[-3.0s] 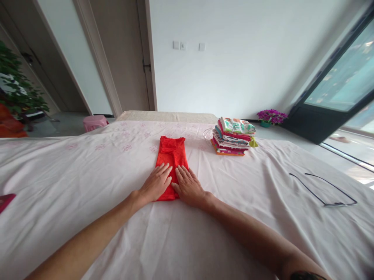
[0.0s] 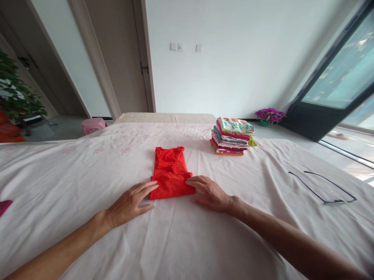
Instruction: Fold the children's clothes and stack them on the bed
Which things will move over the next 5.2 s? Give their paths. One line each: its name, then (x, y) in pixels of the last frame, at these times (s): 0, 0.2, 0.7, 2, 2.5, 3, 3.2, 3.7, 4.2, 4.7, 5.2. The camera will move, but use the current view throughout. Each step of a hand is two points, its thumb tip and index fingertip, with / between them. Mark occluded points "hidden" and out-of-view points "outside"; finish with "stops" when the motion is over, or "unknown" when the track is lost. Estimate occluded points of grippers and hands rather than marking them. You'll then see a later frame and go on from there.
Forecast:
red child's garment: (171, 173) (171, 172) (170, 166) (168, 165) (166, 161) (167, 166) (168, 165) (168, 167) (166, 155) stops
left hand: (151, 203)/(159, 186) (151, 193)/(161, 185) (151, 175)/(156, 172) (152, 157)/(147, 148) (167, 166)/(170, 158) (160, 161)/(160, 156) (155, 160)/(156, 156) (159, 160)/(157, 161) (147, 163)/(157, 159) (147, 153)/(145, 157) (151, 152)/(149, 150)
right hand: (193, 199)/(186, 185) (190, 194)/(182, 180) (187, 181)/(180, 172) (181, 155)/(184, 150) (165, 165)/(164, 159) (172, 159)/(169, 155) (177, 156)/(174, 153) (182, 161)/(182, 161) (186, 160)/(179, 158) (187, 154)/(182, 151) (180, 156)/(179, 150)

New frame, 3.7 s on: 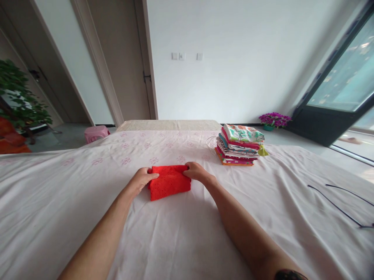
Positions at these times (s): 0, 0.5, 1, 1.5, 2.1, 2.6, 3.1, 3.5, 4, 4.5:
red child's garment: (170, 180) (168, 167) (167, 167) (167, 168) (167, 168) (167, 167) (167, 167) (164, 165) stops
left hand: (160, 174)/(158, 174) (148, 177)/(158, 171) (147, 165)/(146, 169) (152, 165)/(149, 161) (151, 175)/(152, 172) (150, 174)/(161, 165) (151, 174)/(165, 164) (174, 173)/(179, 167) (171, 172)/(177, 169) (170, 173)/(175, 169)
right hand: (186, 173)/(186, 174) (190, 172)/(182, 170) (191, 165)/(186, 162) (184, 168)/(183, 161) (185, 173)/(182, 165) (186, 172)/(182, 163) (184, 171)/(179, 164) (184, 171)/(179, 165) (184, 172)/(178, 164) (186, 171)/(184, 160)

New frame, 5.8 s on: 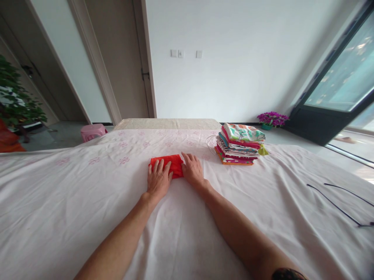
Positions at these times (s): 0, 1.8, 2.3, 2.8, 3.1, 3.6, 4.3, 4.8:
red child's garment: (167, 165) hidden hidden (248, 127) (243, 128) (250, 130) stops
left hand: (171, 172)/(171, 163) (150, 169)/(149, 162) (151, 170)/(151, 165) (151, 171)/(153, 166) (152, 171)/(155, 169) stops

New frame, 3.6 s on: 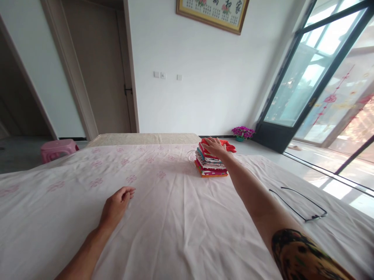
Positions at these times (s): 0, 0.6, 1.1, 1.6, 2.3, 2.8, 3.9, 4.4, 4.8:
left hand: (130, 192)/(134, 191) (130, 192)/(133, 191) (130, 192)/(134, 191) (129, 192)/(134, 191) (130, 192)/(134, 191) (129, 194)/(133, 187) (103, 218)/(100, 206) (101, 218)/(98, 206) unknown
right hand: (203, 147)/(204, 142) (204, 140)/(206, 138) (204, 140)/(206, 138) (201, 140)/(204, 136) (203, 139)/(207, 140) (203, 142)/(202, 138) (196, 201)/(193, 191) stops

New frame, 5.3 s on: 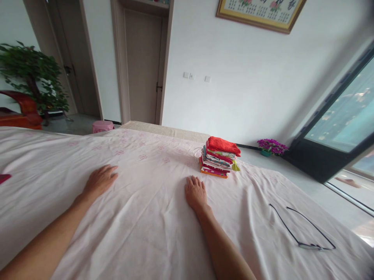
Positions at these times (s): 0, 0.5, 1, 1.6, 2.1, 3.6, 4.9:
red child's garment: (223, 145) (223, 145) (223, 145) (223, 145) (223, 145) (159, 164) (155, 164)
white floral garment with orange trim: (223, 153) (223, 153) (223, 153) (223, 153) (223, 153) (156, 187) hidden
small bundle of pink, white and yellow folded clothes: (220, 159) (220, 159) (220, 159) (220, 159) (220, 159) (153, 189) (149, 175)
left hand: (115, 174)/(116, 167) (116, 173)/(116, 167) (116, 173)/(116, 167) (118, 168)/(116, 165) (119, 167)/(121, 164) (119, 166)/(123, 163) (149, 166)/(148, 167)
right hand: (187, 185)/(187, 178) (187, 185)/(187, 178) (187, 186)/(187, 178) (187, 186)/(186, 179) (209, 155)/(215, 138) (152, 182)/(148, 171) unknown

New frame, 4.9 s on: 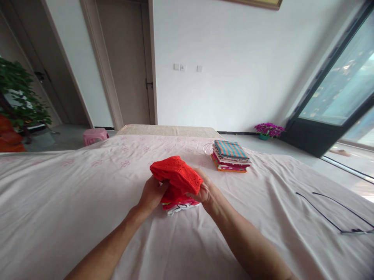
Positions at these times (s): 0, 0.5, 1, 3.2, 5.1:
red child's garment: (176, 176) (170, 189) (153, 177) (76, 181) (76, 181)
white floral garment with orange trim: hidden hidden (191, 191) (185, 176) (155, 193)
left hand: (170, 179)/(168, 179) (158, 177)/(162, 176) (125, 163)/(126, 159) (162, 177)/(162, 183) unknown

